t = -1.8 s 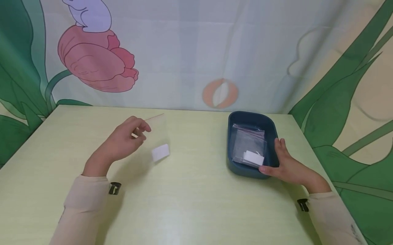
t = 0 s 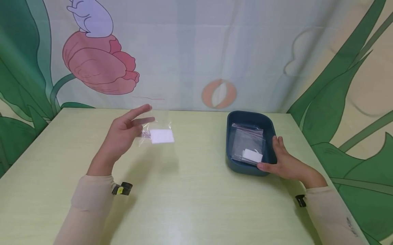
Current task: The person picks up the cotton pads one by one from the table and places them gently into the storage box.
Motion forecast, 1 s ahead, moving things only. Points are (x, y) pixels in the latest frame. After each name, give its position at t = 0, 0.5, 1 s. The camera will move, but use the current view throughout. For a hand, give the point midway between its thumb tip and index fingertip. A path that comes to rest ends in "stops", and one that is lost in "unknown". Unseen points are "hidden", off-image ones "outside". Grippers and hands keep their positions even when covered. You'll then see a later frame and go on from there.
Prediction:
clear zip bag with white cotton pad: (155, 122) (153, 116) (168, 118)
left hand: (150, 116) (153, 113) (160, 112)

